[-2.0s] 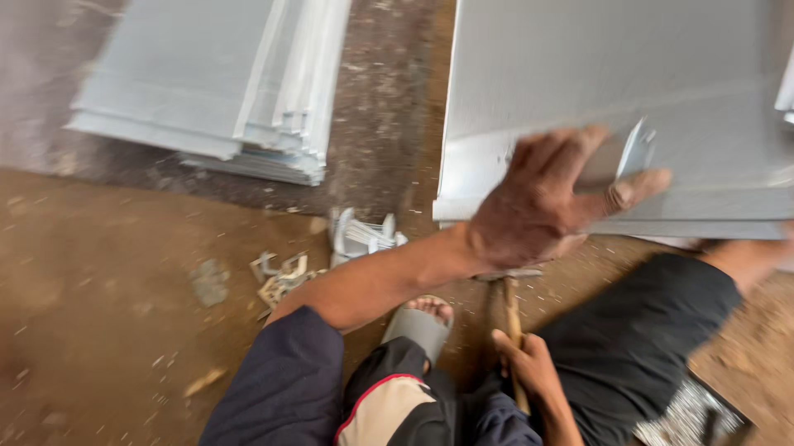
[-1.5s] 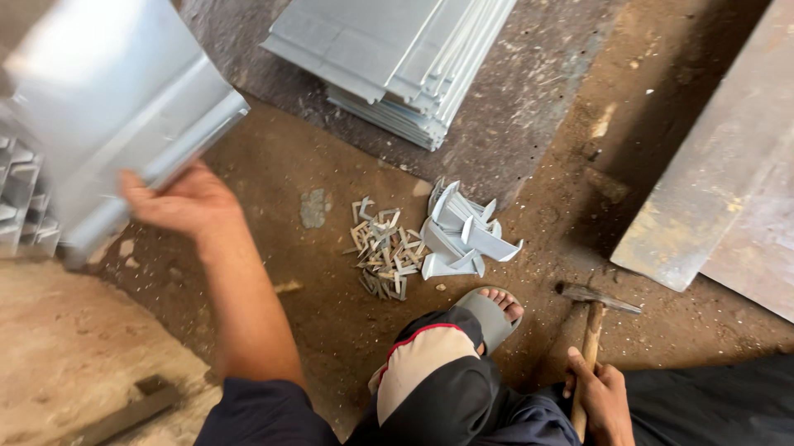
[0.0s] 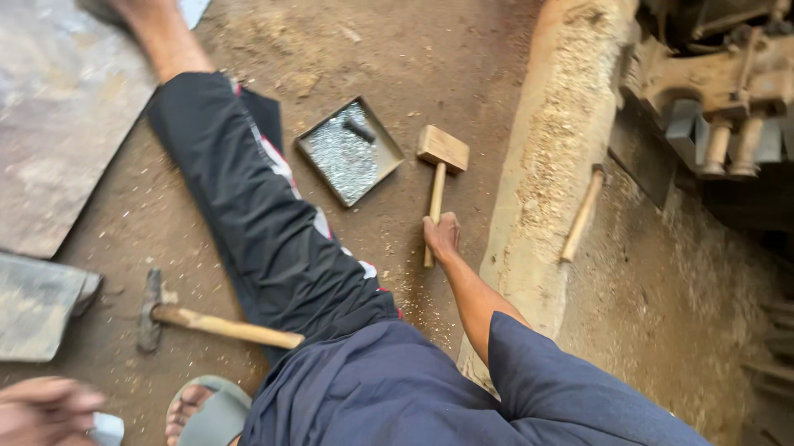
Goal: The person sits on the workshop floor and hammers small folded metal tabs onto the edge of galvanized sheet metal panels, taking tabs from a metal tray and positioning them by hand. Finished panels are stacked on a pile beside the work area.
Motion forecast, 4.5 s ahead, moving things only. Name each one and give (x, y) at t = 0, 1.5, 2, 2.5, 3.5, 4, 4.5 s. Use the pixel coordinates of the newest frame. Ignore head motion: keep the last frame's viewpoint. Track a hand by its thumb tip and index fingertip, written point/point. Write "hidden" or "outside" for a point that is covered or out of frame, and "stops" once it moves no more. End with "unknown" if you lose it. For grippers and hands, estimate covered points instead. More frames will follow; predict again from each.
right hand: (419, 207)/(429, 219) outside outside/(143, 443) (142, 329)/(150, 325) (154, 313)/(167, 319) (150, 360)/(158, 358) (280, 140)/(282, 140)

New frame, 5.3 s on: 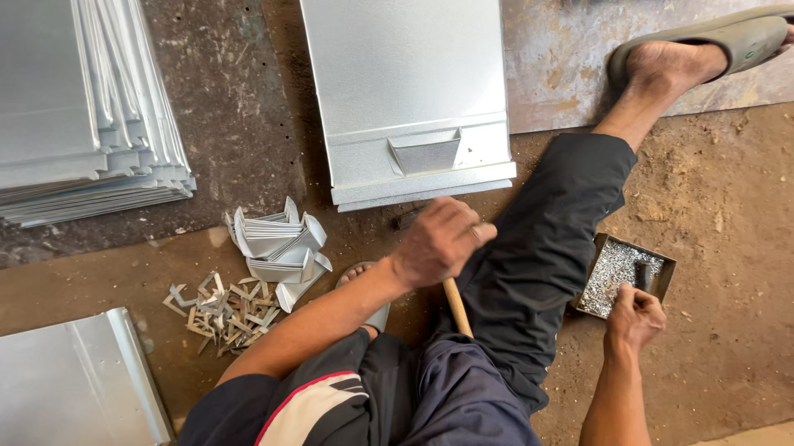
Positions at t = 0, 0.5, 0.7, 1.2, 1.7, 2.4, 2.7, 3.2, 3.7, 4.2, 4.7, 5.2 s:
steel hammer with wooden handle: (449, 285) (449, 285) (449, 285) (449, 285) (477, 266) (481, 215) (475, 214) (496, 232) (493, 224) (466, 206) (509, 238) (468, 199)
galvanized sheet panel: (409, 87) (403, 80) (403, 87) (431, 83) (409, 95) stops
folded metal handle tab: (426, 154) (435, 156) (435, 154) (440, 131) (434, 155) stops
left hand: (480, 237)/(493, 226) (434, 198)/(438, 141) (431, 197)/(438, 142) (417, 192)/(432, 116) (410, 188)/(432, 139) (446, 198)/(434, 144) stops
right hand: (625, 280)/(625, 284) (443, 204)/(445, 199) (445, 198)/(447, 193) (456, 170)/(462, 173) (468, 298)/(483, 298) (480, 244)/(480, 271) (479, 246)/(480, 266) (489, 251)/(476, 286) (472, 250)/(468, 270) (465, 244)/(465, 263) (480, 247)/(469, 263) (466, 242)/(464, 258)

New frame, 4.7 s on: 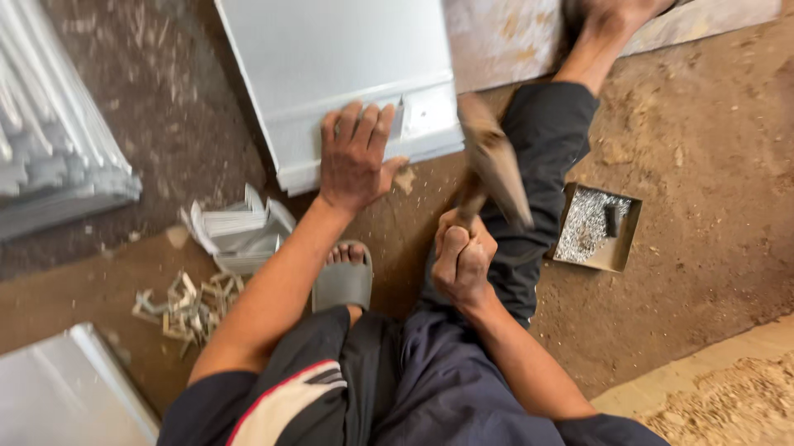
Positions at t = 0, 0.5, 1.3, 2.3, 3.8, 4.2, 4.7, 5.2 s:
steel hammer with wooden handle: (475, 196) (431, 162) (448, 169) (420, 236) (420, 236) (420, 236) (460, 252) (436, 156)
galvanized sheet panel: (341, 72) (341, 72) (341, 72) (341, 72) (335, 19) (375, 17) (327, 53) (327, 53)
folded metal handle tab: (392, 121) (392, 121) (392, 121) (392, 121) (392, 121) (375, 78) (386, 130) (386, 130)
left hand: (403, 159)/(390, 104) (403, 162)/(387, 106) (403, 162)/(386, 105) (403, 164)/(384, 103) (382, 160)/(392, 97) (379, 154)/(372, 54) (383, 173)/(384, 116) (404, 176)/(384, 116)
right hand: (447, 209)/(439, 227) (434, 205)/(434, 223) (450, 173)/(439, 206) (572, 231)/(574, 229) (402, 183)/(402, 176) (408, 123)/(416, 112) (458, 270)/(455, 274) (444, 187)/(450, 213)

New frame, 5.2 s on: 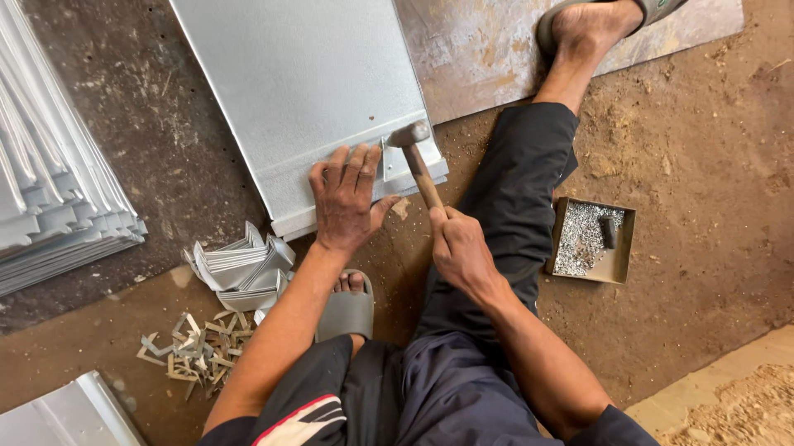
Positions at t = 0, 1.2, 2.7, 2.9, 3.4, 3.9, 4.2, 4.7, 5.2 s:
steel hammer with wooden handle: (424, 183) (431, 192) (432, 201) (465, 219) (423, 185) (428, 252) stops
galvanized sheet panel: (304, 93) (304, 93) (304, 93) (304, 93) (304, 93) (304, 93) (328, 92) (351, 98) (356, 91)
left hand: (397, 204)/(373, 149) (395, 197)/(374, 147) (394, 197)/(373, 147) (397, 196)/(376, 145) (393, 199)/(377, 150) (401, 200)/(379, 137) (375, 209)/(350, 144) (361, 208)/(339, 174) (365, 202)/(352, 180)
right hand: (435, 213)/(443, 237) (434, 217)/(436, 242) (425, 223)/(427, 241) (443, 221)/(437, 240) (442, 214)/(440, 247) (432, 250)/(449, 226) (578, 256)/(595, 243) (588, 242)/(588, 246) (441, 227)/(441, 218)

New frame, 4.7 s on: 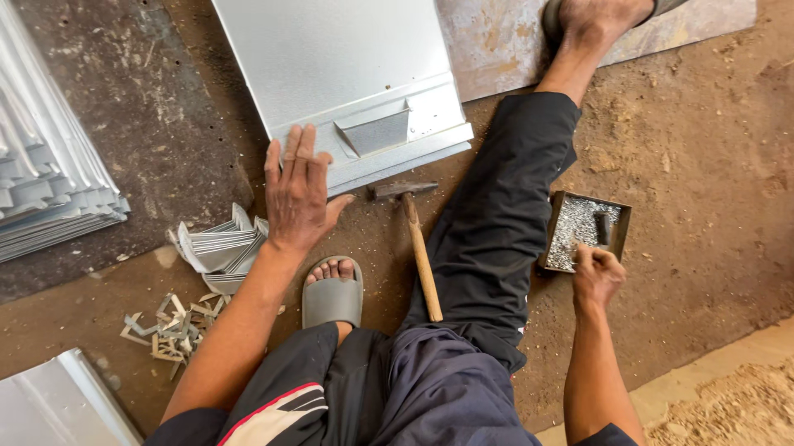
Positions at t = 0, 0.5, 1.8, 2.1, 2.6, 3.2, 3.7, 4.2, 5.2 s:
steel hammer with wooden handle: (418, 245) (418, 245) (418, 245) (418, 245) (418, 245) (418, 245) (416, 239) (425, 193) (422, 210)
galvanized sheet panel: (341, 74) (348, 66) (349, 77) (349, 76) (339, 58) (350, 54) (346, 71) stops
left hand: (353, 193)/(331, 156) (357, 186)/(343, 164) (354, 188)/(345, 161) (355, 188)/(346, 160) (357, 185)/(344, 159) (355, 187)/(323, 115) (363, 190)/(350, 162) (385, 168)/(362, 109) (380, 168)/(364, 115)
right hand: (583, 237)/(583, 241) (434, 215)/(435, 207) (402, 156)/(412, 165) (403, 151)/(402, 149) (399, 191)/(395, 188) (370, 145)/(376, 142) (399, 251)/(416, 242) (438, 220)/(439, 246) (435, 220)/(423, 257)

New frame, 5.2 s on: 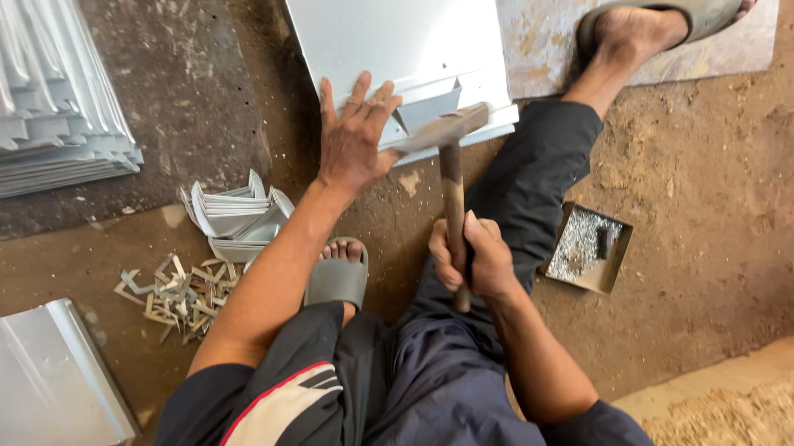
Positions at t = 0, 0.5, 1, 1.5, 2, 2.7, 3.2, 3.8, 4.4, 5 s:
steel hammer with wooden handle: (453, 198) (451, 183) (430, 175) (467, 193) (428, 240) (428, 240) (428, 240) (424, 230) (435, 171) (424, 156)
galvanized sheet panel: (399, 62) (399, 62) (399, 62) (399, 62) (399, 62) (399, 62) (403, 38) (399, 47) stops
left hand: (405, 155)/(398, 99) (403, 160)/(398, 100) (402, 159)/(396, 99) (403, 157)/(395, 93) (406, 156)/(400, 86) (394, 172)/(385, 134) (394, 173)/(385, 137) (398, 179)/(391, 147) (392, 176)/(386, 149) (391, 176)/(388, 150)
right hand: (458, 211)/(441, 246) (449, 205)/(444, 220) (444, 209)/(447, 226) (467, 210)/(454, 244) (565, 221)/(572, 213) (593, 244)/(592, 246) (412, 184)/(414, 180) (414, 252)/(433, 250) (442, 200)/(447, 224) (433, 195)/(439, 214)

